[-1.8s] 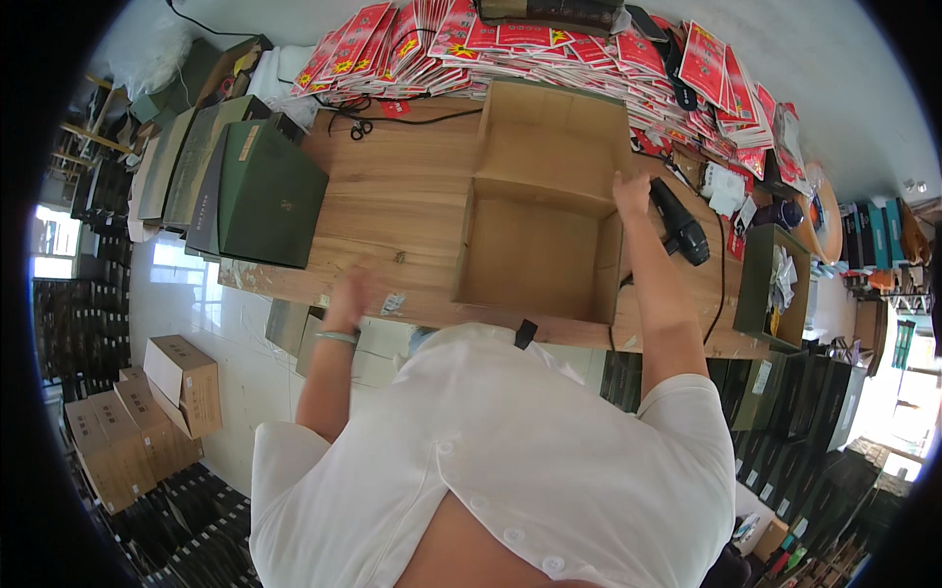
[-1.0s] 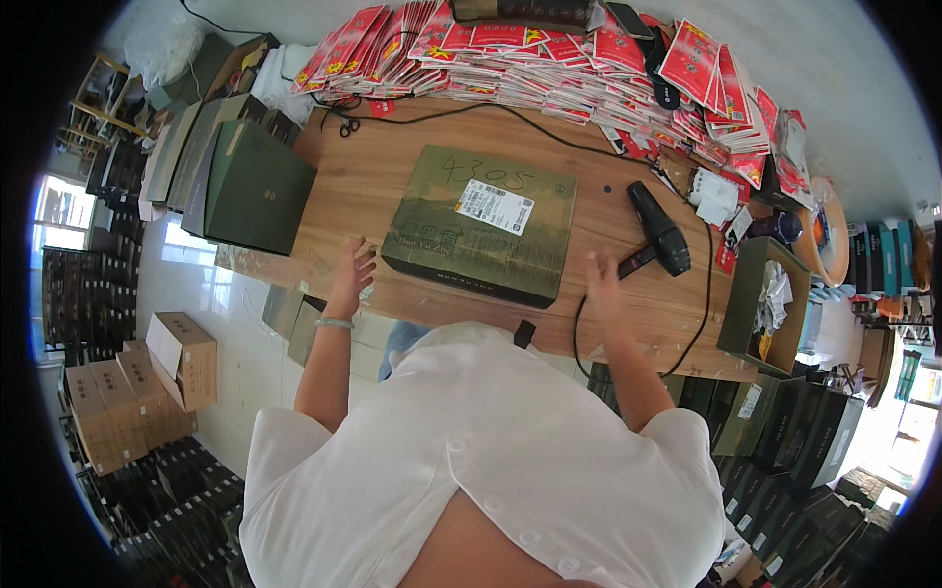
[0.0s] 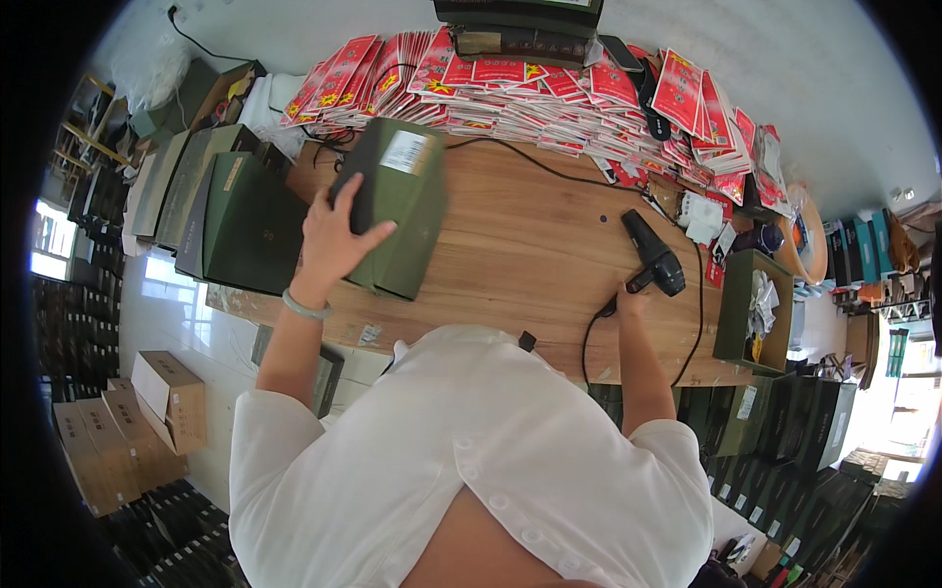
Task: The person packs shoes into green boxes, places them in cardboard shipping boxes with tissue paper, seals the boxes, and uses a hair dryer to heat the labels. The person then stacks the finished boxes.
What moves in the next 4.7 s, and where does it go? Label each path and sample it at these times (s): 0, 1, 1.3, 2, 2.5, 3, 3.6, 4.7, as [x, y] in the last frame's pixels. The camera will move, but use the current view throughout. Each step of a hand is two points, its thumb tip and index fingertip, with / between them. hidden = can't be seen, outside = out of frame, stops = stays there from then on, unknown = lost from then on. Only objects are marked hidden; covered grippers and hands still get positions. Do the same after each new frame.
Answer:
green and black shoe box with shipping label: [390, 206] [462, 262] [464, 268] [465, 268] [467, 263] stops
black hair dryer: [655, 257] [653, 278] [630, 290] [632, 293] [628, 307] [638, 309] [630, 290] [613, 255]
small white barcode label: [405, 151] [520, 256] [512, 265] [511, 271] [518, 252] [517, 248] [517, 245] [507, 256]
left hand: [389, 229]/[357, 175] [454, 322]/[443, 243] [447, 307]/[422, 233] [448, 308]/[414, 239] [445, 301]/[410, 231] [445, 297]/[413, 228] [447, 293]/[406, 225] [440, 284]/[398, 225]
right hand: [625, 282]/[643, 291] [645, 349]/[648, 324] [621, 364]/[637, 336] [617, 374]/[640, 344] [615, 381]/[634, 357] [615, 378]/[644, 346] [617, 369]/[644, 338] [606, 341]/[634, 304]

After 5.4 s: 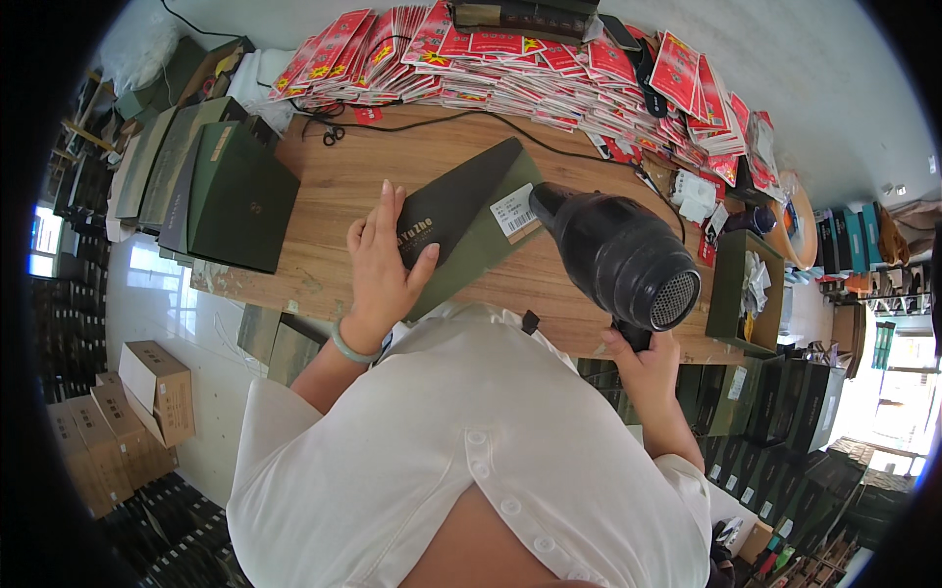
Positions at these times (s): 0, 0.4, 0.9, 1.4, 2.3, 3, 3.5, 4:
black hair dryer: [621, 257] [627, 270] [642, 235] [634, 217] [618, 235] [623, 252] [622, 261] [628, 243]
right hand: [605, 331]/[627, 299] [609, 345]/[637, 308] [627, 316]/[653, 285] [623, 302]/[649, 273] [609, 314]/[639, 272] [610, 332]/[637, 296] [610, 341]/[637, 306] [608, 323]/[638, 285]

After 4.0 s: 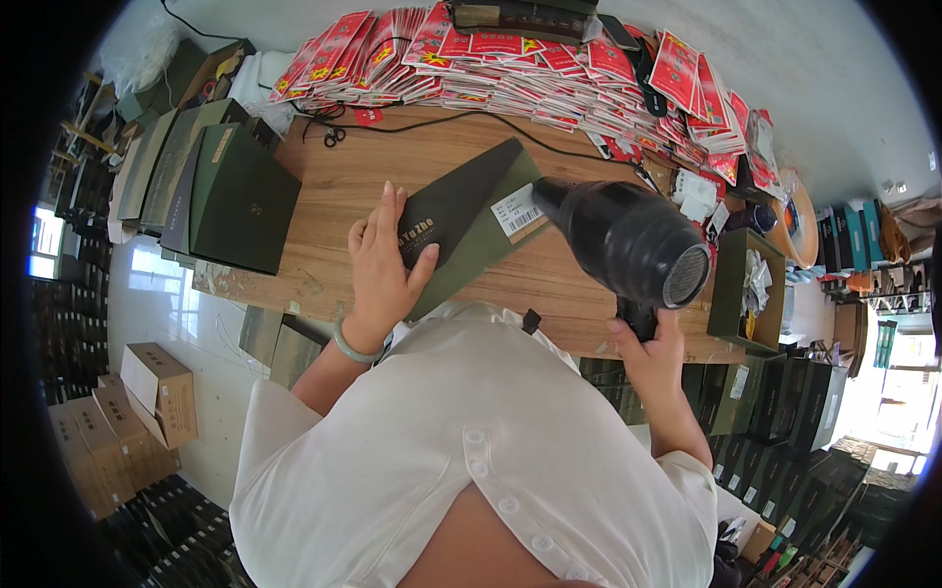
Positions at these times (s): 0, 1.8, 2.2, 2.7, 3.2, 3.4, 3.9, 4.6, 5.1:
green and black shoe box with shipping label: [461, 225] [460, 244] [457, 246] [457, 249] [460, 250] [460, 249] [460, 251] [459, 246] [460, 184]
small white barcode label: [517, 210] [524, 241] [526, 242] [527, 243] [529, 245] [526, 246] [528, 249] [527, 254] [595, 233]
left hand: [434, 246]/[387, 186] [445, 313]/[458, 233] [451, 311]/[465, 238] [453, 310]/[467, 239] [450, 311]/[467, 239] [451, 312]/[467, 240] [451, 313]/[468, 242] [451, 310]/[469, 235] [453, 248]/[457, 166]
right hand: [609, 321]/[639, 283] [582, 225]/[596, 200] [551, 223]/[549, 199] [552, 224]/[539, 197] [552, 226]/[555, 217] [548, 227]/[551, 223] [554, 239]/[556, 225] [562, 254]/[553, 226] [584, 238]/[609, 224]

